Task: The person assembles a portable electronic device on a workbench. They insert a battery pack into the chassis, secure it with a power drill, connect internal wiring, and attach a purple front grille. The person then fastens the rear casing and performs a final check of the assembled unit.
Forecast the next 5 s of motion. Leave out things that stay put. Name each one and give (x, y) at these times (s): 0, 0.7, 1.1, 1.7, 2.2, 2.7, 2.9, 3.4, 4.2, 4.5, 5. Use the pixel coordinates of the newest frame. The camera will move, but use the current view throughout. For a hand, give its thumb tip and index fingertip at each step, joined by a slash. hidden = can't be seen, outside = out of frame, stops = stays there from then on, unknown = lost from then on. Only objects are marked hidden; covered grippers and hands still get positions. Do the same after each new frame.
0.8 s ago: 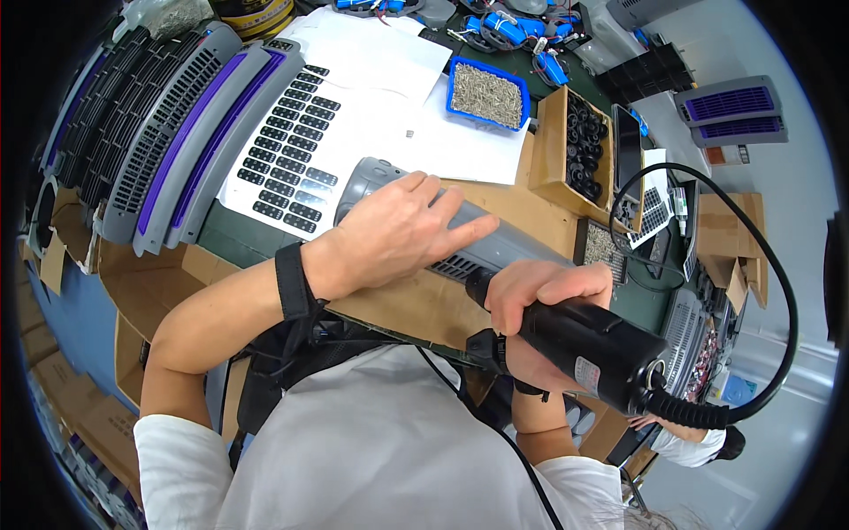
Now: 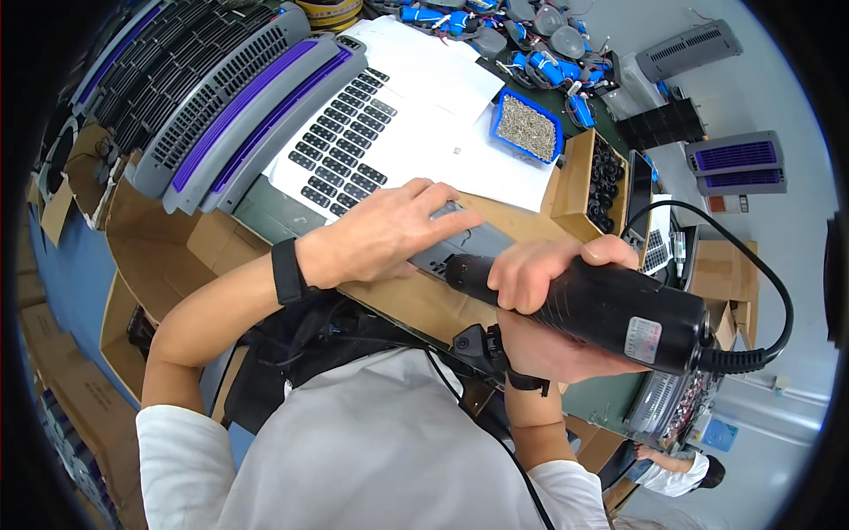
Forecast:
gray tower fan with purple grille: (480, 246) (475, 236) (530, 272) (489, 275) (526, 307) (483, 268) (468, 267) (462, 268) (497, 296) (496, 294) (458, 263)
black corded electric screwdriver: (590, 305) (540, 296) (517, 327) (675, 368) (666, 387) (657, 409) (671, 366) (664, 312) (665, 282) (666, 269) (670, 252)
left hand: (408, 259)/(479, 219) (425, 260)/(476, 223) (422, 253)/(467, 221) (430, 274)/(499, 229) (474, 331)/(540, 296) (460, 314)/(529, 276) (471, 328)/(528, 282) (474, 329)/(526, 286) (472, 327)/(521, 274) (471, 314)/(535, 269) (409, 274)/(454, 211)
right hand: (660, 381)/(594, 242) (539, 296)/(503, 249) (445, 274)/(456, 257) (662, 407)/(679, 341) (646, 402)/(668, 386) (656, 455)/(674, 370) (689, 419)/(691, 336) (695, 351)/(649, 273) (645, 269)/(595, 253) (669, 288)/(629, 271) (720, 310)/(669, 200)

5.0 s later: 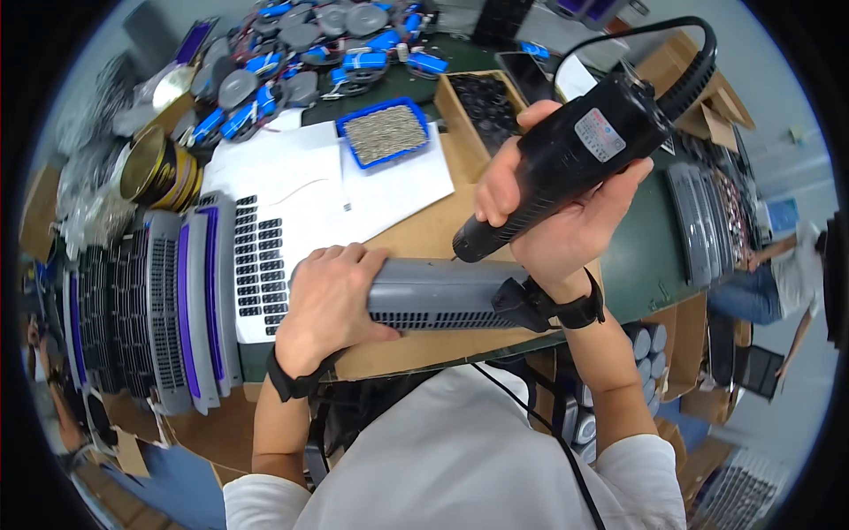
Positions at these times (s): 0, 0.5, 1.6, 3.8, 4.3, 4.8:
gray tower fan with purple grille: (418, 294) (411, 295) (415, 299) (394, 304) (431, 292) (435, 292)
black corded electric screwdriver: (564, 162) (481, 213) (483, 216) (307, 217) (625, 99) (630, 212)
left hand: (388, 333)/(382, 258) (397, 332)/(385, 266) (388, 336)/(386, 269) (363, 333)/(336, 270) (358, 336)/(324, 257) (341, 331)/(333, 268)
right hand: (670, 174)/(522, 107) (549, 192)/(427, 192) (451, 206)/(429, 212) (319, 228)/(295, 222) (666, 75)/(611, 66) (608, 215)/(626, 189)

